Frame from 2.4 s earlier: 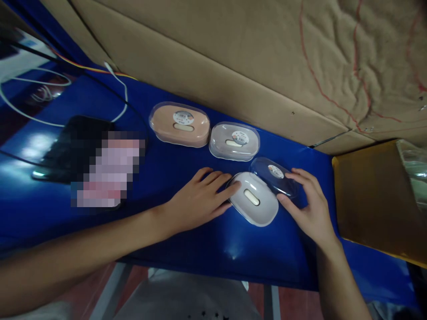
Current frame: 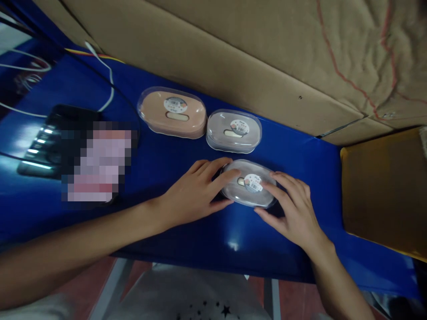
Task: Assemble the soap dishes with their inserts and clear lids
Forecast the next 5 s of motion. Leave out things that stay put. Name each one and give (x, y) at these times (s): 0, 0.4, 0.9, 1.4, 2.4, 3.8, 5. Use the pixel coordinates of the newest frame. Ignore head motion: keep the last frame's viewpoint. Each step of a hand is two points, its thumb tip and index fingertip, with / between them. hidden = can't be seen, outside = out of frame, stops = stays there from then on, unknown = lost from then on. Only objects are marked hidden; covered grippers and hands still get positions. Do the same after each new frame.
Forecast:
peach soap dish insert: (173, 115) (173, 115) (173, 115) (173, 115) (173, 115) (195, 215) (205, 218)
gray soap dish insert: (248, 184) (247, 188) (248, 186) (248, 186) (295, 156) (310, 174) (310, 174)
clear lid with sticker: (172, 109) (172, 109) (172, 109) (172, 109) (172, 110) (191, 150) (191, 141)
clear lid with sticker: (249, 182) (248, 186) (248, 184) (250, 183) (300, 152) (312, 166) (312, 166)
left hand: (229, 195)/(239, 173) (228, 197)/(242, 173) (228, 198)/(242, 172) (230, 199)/(244, 173) (195, 140)/(198, 107) (202, 167)/(198, 135) (201, 235)/(210, 206)
right hand: (258, 207)/(261, 185) (257, 210)/(258, 189) (259, 210)/(260, 187) (259, 209)/(260, 185) (292, 180)/(306, 154) (218, 251)/(209, 224) (226, 242)/(216, 220)

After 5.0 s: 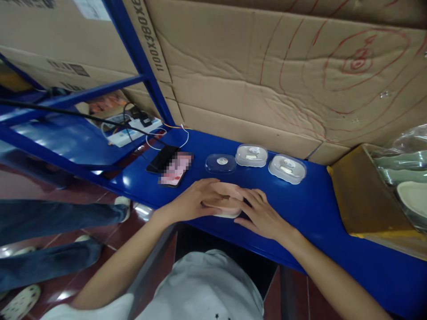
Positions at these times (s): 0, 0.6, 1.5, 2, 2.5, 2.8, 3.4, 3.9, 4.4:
peach soap dish insert: (223, 197) (221, 179) (209, 171) stops
gray soap dish insert: (252, 156) (252, 156) (252, 156) (252, 156) (252, 156) (252, 156) (254, 188) (256, 188) (251, 175)
cream soap dish base: (225, 213) (222, 204) (218, 200) (219, 194) (213, 192) (215, 194) (214, 193) (214, 197) (212, 201)
left hand: (220, 211)/(226, 193) (221, 189)/(222, 175) (219, 191)/(225, 175) (213, 196)/(218, 177) (235, 211)/(242, 201) (226, 204)/(232, 193) (225, 203)/(230, 190) (222, 205)/(228, 192) (220, 212)/(220, 190)
right hand: (236, 219)/(230, 200) (236, 219)/(229, 206) (237, 210)/(230, 197) (252, 168)/(251, 150) (251, 167)/(252, 153) (255, 172)/(253, 161) (257, 203)/(252, 190) (258, 198)/(255, 189) (253, 186)/(252, 175)

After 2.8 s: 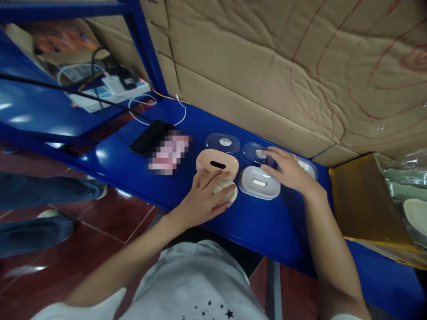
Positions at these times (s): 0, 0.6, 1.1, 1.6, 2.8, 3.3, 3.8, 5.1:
gray soap dish insert: (260, 182) (258, 185) (262, 186) (257, 170) (258, 162) stops
gray soap dish insert: (304, 170) (304, 170) (304, 170) (304, 170) (304, 170) (304, 170) (291, 186) (290, 194)
clear lid with sticker: (258, 154) (260, 144) stops
clear lid with sticker: (304, 166) (304, 166) (304, 166) (304, 166) (304, 166) (299, 167) (295, 182) (292, 157)
cream soap dish base: (218, 188) (216, 188) (215, 191) (213, 196) (201, 189) (198, 188) stops
cream soap dish base: hidden (255, 197) (255, 197) (255, 197) (255, 197) (255, 197) (251, 189) (248, 185)
left hand: (228, 200)/(235, 189) (226, 199)/(233, 185) (223, 200)/(230, 186) (219, 208)/(222, 184) (212, 198)/(199, 179) (251, 223)/(257, 204) (239, 212)/(245, 202) (237, 207)/(238, 202)
right hand: (261, 167)/(259, 155) (260, 201)/(256, 187) (263, 197)/(260, 186) (258, 183)/(257, 170) (229, 176)/(224, 167) (280, 184)/(279, 170) (290, 195)/(292, 173) (288, 209)/(287, 194)

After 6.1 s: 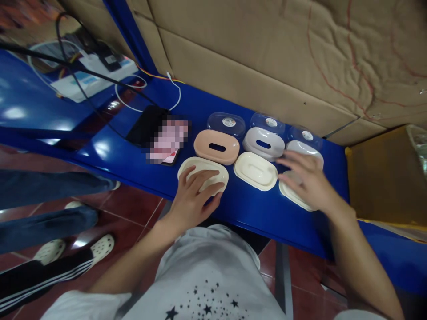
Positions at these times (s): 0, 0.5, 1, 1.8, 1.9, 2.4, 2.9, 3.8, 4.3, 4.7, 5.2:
peach soap dish insert: (217, 147) (217, 147) (214, 142) (208, 168) (207, 172) (210, 174) (214, 170) (210, 169) (215, 156) (212, 146) (212, 146)
gray soap dish insert: (264, 144) (264, 144) (264, 144) (264, 144) (264, 144) (264, 144) (264, 144) (264, 144) (264, 142) (267, 156) (261, 172)
clear lid with sticker: (226, 124) (226, 124) (226, 124) (226, 124) (226, 124) (226, 124) (224, 121) (210, 165) (215, 152) (213, 143) (213, 143)
cream soap dish base: (203, 176) (207, 176) (208, 176) (204, 186) (205, 187) hidden hidden hidden hidden hidden hidden
left hand: (217, 189)/(223, 186) (206, 189)/(212, 183) (206, 168)/(207, 148) (201, 189)/(208, 167) (199, 192)/(208, 172) (199, 189)/(206, 176) (206, 187)/(210, 168) (203, 181)/(200, 162) (207, 169)/(204, 149) (230, 178)/(239, 165) (248, 185)/(252, 178)
right hand: (282, 175)/(277, 162) (262, 185)/(255, 174) (227, 158)/(221, 139) (219, 183)/(212, 162) (217, 189)/(211, 167) (220, 176)/(216, 152) (227, 137)/(226, 117) (216, 185)/(212, 163) (259, 154)/(265, 130) (266, 171)/(272, 146) (260, 190)/(265, 165)

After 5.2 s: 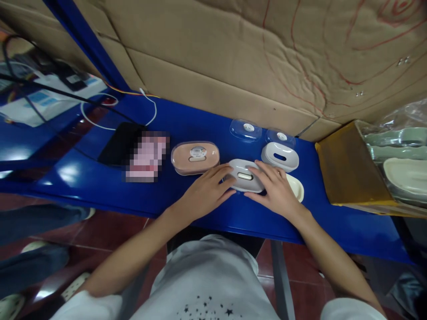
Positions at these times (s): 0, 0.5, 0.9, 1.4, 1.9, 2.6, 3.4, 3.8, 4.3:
gray soap dish insert: (245, 176) (247, 171) (248, 166) (246, 169) (244, 171) (240, 171) stops
clear lid with sticker: (246, 130) (246, 130) (246, 130) (246, 130) (245, 129) (251, 146) (243, 167) (240, 166) (240, 165)
left hand: (233, 190)/(237, 183) (240, 183)/(252, 166) (239, 179)/(246, 161) (232, 180)/(240, 170) (234, 183)/(233, 174) (233, 180)/(241, 159) (230, 180)/(242, 165) (228, 177)/(239, 165) (227, 176)/(238, 166)
right hand: (245, 193)/(247, 169) (247, 188)/(249, 164) (250, 183)/(249, 161) (247, 187)/(244, 168) (253, 152)/(253, 134) (252, 161)/(254, 145) (250, 187)/(248, 168) (248, 185)/(244, 165) (248, 184)/(241, 165)

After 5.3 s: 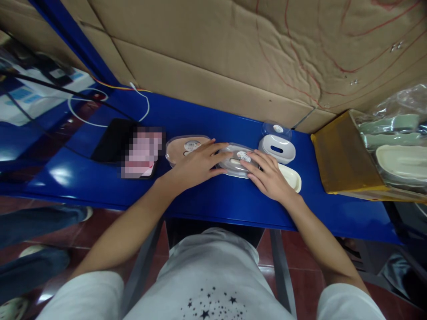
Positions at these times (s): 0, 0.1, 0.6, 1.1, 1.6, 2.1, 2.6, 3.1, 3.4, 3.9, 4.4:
gray soap dish insert: (236, 162) (236, 162) (236, 161) (236, 161) (237, 158) (237, 155) (231, 139) (229, 136) stops
gray soap dish insert: (277, 149) (277, 149) (277, 149) (277, 149) (277, 149) (276, 148) (277, 148) (265, 157) (265, 154) (267, 160) (257, 163)
clear lid with sticker: (237, 157) (237, 158) (237, 157) (237, 158) (237, 154) (238, 151) (232, 135) (229, 132) stops
cream soap dish base: (286, 179) (286, 179) (286, 179) (286, 179) (286, 179) (285, 177) (271, 175) (257, 169) (251, 167) (252, 169) (254, 173)
left hand: (225, 168)/(232, 154) (225, 168)/(232, 154) (226, 168)/(232, 153) (224, 167)/(229, 154) (224, 163)/(230, 151) (256, 193)/(267, 180) (254, 177)/(256, 166) (246, 179)/(245, 168) (240, 176)/(250, 159) (237, 175)/(252, 158) (240, 176)/(254, 155)
right hand: (250, 176)/(238, 161) (249, 175)/(238, 161) (249, 174)/(234, 162) (246, 176)/(233, 163) (254, 173)/(248, 154) (280, 159)/(279, 149) (277, 159)/(281, 141) (268, 170)/(269, 151) (271, 170)/(270, 153) (271, 173)/(270, 156) (263, 178)/(262, 158)

